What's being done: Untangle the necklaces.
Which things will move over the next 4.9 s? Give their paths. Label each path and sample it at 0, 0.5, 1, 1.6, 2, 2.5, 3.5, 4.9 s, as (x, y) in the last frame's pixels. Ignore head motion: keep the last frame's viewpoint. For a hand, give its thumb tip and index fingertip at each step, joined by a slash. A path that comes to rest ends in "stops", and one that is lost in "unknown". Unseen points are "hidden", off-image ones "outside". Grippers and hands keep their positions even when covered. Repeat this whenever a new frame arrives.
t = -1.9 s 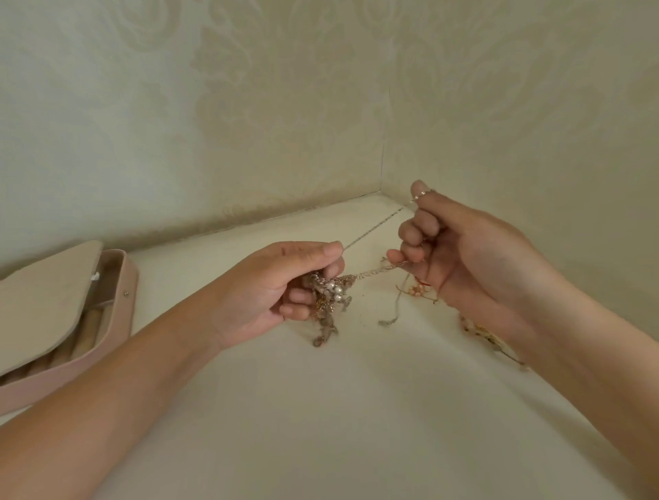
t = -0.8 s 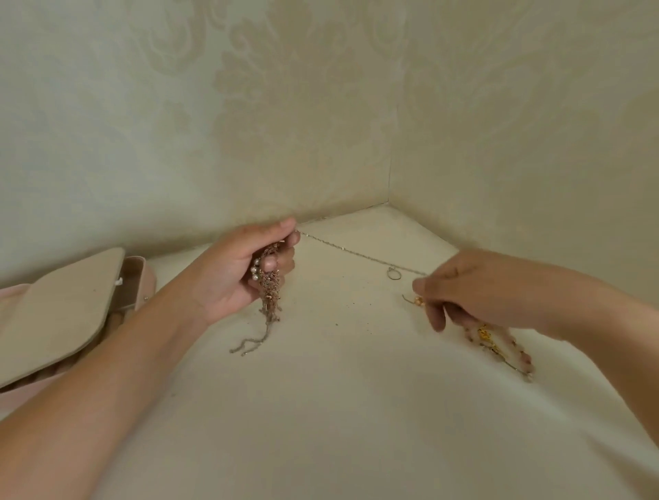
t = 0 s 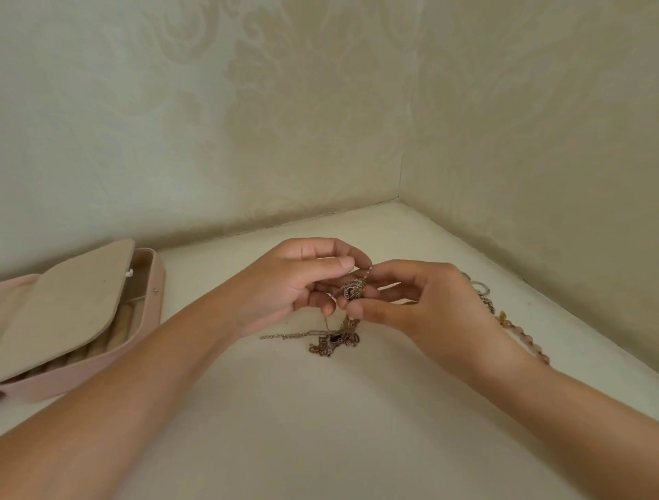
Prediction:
tangled bunch of necklaces: (345, 320) (349, 319) (352, 314) (350, 307) (355, 314) (358, 314) (367, 309) (377, 310)
left hand: (355, 265)/(372, 270) (366, 294)/(366, 272) (364, 291)/(354, 286) (351, 257)/(349, 259) (364, 258)/(357, 269) (367, 263)/(369, 270) (377, 288)/(378, 293) (365, 273)/(384, 282)
right hand: (339, 307)/(344, 287) (361, 287)/(363, 281) (400, 267)/(391, 262) (360, 295)/(353, 291) (355, 297)/(358, 297) (370, 286)/(361, 297) (397, 243)/(400, 255) (379, 262)/(373, 247)

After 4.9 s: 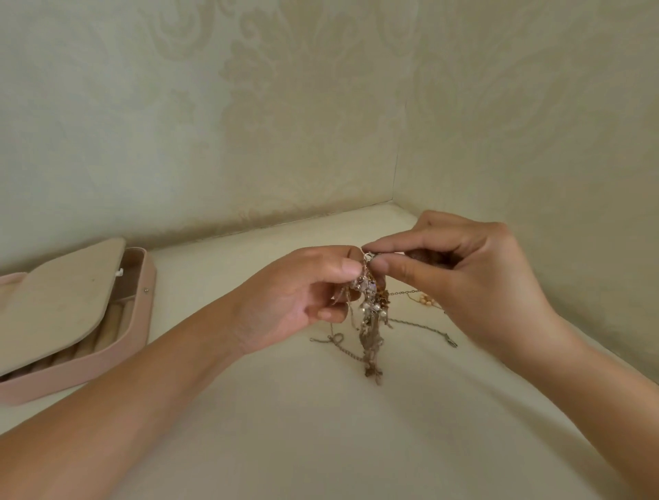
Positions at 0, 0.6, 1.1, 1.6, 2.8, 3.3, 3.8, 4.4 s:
tangled bunch of necklaces: (371, 311) (370, 314) (365, 306) (368, 310) (372, 314) (355, 315) (357, 314) (389, 293)
left hand: (358, 274)/(377, 283) (368, 277)/(378, 282) (367, 257)/(371, 268) (380, 275)/(371, 277) (373, 269)/(375, 272) (359, 250)/(364, 259) (364, 253)/(371, 267) (332, 241)/(335, 267)
right hand: (372, 263)/(367, 248) (371, 260)/(367, 252) (376, 256)/(366, 244) (369, 268)/(372, 263) (385, 244)/(396, 248) (361, 280)/(364, 281) (360, 298)/(359, 295) (413, 231)/(405, 236)

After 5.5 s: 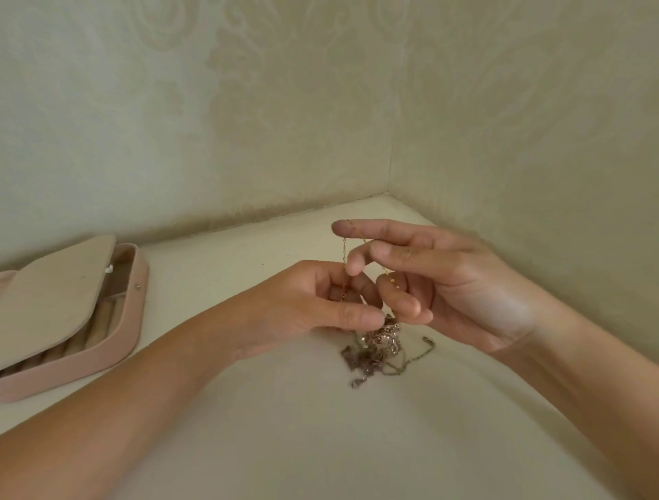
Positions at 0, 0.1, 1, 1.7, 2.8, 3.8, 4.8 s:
tangled bunch of necklaces: (375, 346) (374, 347) (363, 306) (381, 282) (392, 262) (369, 301) (376, 300)
left hand: (385, 321)/(389, 312) (387, 342)/(389, 320) (371, 268)/(364, 279) (333, 222)/(338, 247) (306, 219)/(299, 270) (367, 290)/(362, 275) (359, 252)/(353, 266)
right hand: (372, 256)/(329, 235) (369, 257)/(329, 238) (356, 287)/(365, 276) (377, 258)/(375, 253) (423, 241)/(414, 253) (367, 281)/(364, 273) (379, 259)/(375, 256)

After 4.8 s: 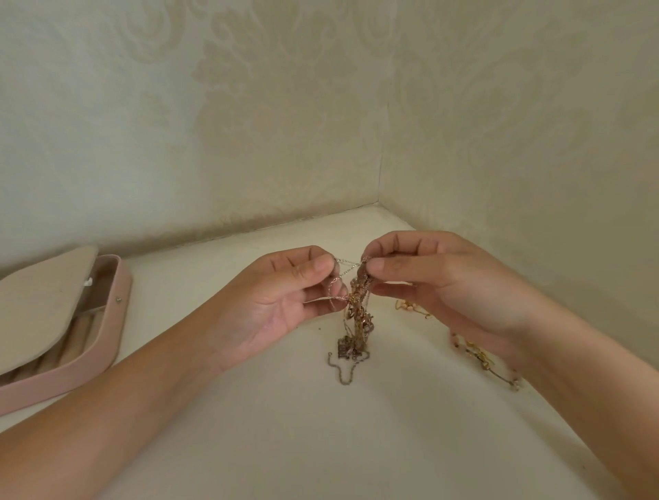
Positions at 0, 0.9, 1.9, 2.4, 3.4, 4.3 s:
tangled bunch of necklaces: (357, 314) (357, 324) (374, 351) (369, 351) (361, 350) (358, 350)
left hand: (339, 267)/(334, 280) (336, 277)/(341, 276) (330, 258)/(332, 282) (342, 266)/(361, 275) (341, 264)/(351, 272) (347, 274)/(347, 297)
right hand: (362, 273)/(358, 270) (372, 269)/(359, 261) (355, 266)/(351, 267) (360, 256)/(359, 262) (348, 268)/(336, 265) (344, 270)/(339, 276)

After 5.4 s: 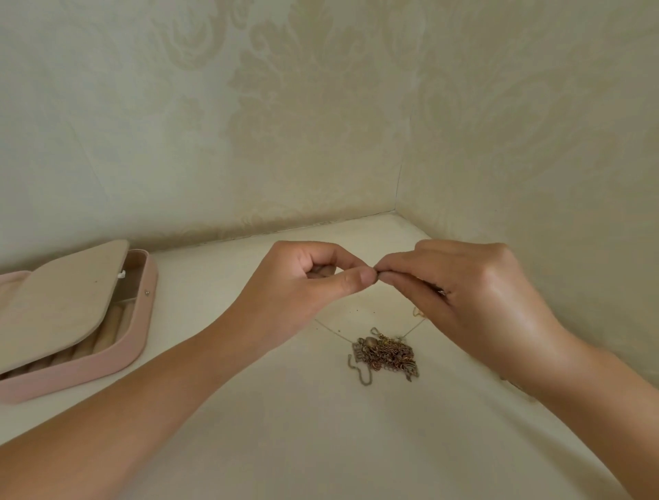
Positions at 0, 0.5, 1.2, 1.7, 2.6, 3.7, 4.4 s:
tangled bunch of necklaces: (385, 353) (385, 351) (384, 351) (385, 352) (380, 338) (346, 323) (349, 370)
left hand: (393, 275)/(380, 280) (366, 272)/(364, 287) (373, 279)/(377, 286) (320, 266)/(323, 273) (377, 326)/(372, 331) (334, 280)/(350, 267) (380, 283)/(365, 259)
right hand: (386, 263)/(377, 274) (378, 272)/(369, 274) (390, 260)/(382, 272) (402, 258)/(398, 267) (391, 327)/(388, 325) (455, 251)/(438, 278) (342, 352)/(360, 355)

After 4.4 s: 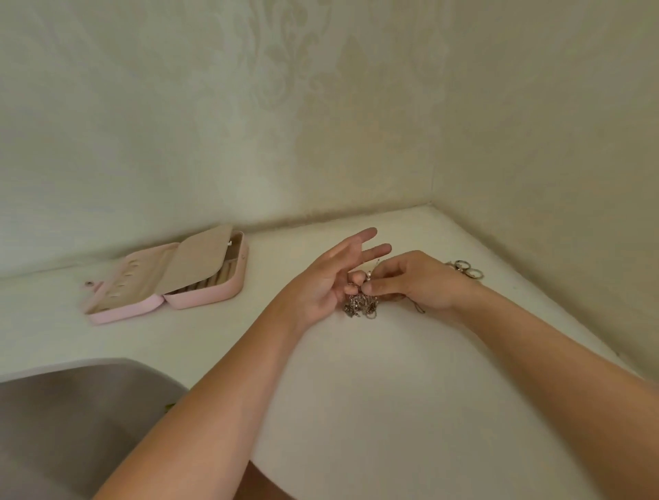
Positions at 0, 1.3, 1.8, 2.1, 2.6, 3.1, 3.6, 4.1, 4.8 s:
tangled bunch of necklaces: (361, 303) (392, 291) (397, 304) (397, 306) (379, 320) (359, 306) (396, 307) (381, 289) (367, 282)
left hand: (376, 242)/(380, 234) (386, 265)/(393, 251) (402, 267)/(393, 254) (369, 248)/(353, 265) (356, 247)/(359, 252) (319, 253)/(327, 256) (283, 258)/(297, 252) (300, 245)/(288, 250) (361, 271)/(362, 232)
right hand: (359, 293)/(371, 296) (401, 211)/(384, 203) (388, 252)/(369, 273) (419, 240)/(418, 244) (384, 255)/(389, 269) (328, 268)/(349, 270) (376, 298)/(378, 290) (370, 278)/(364, 276) (367, 262)/(360, 262)

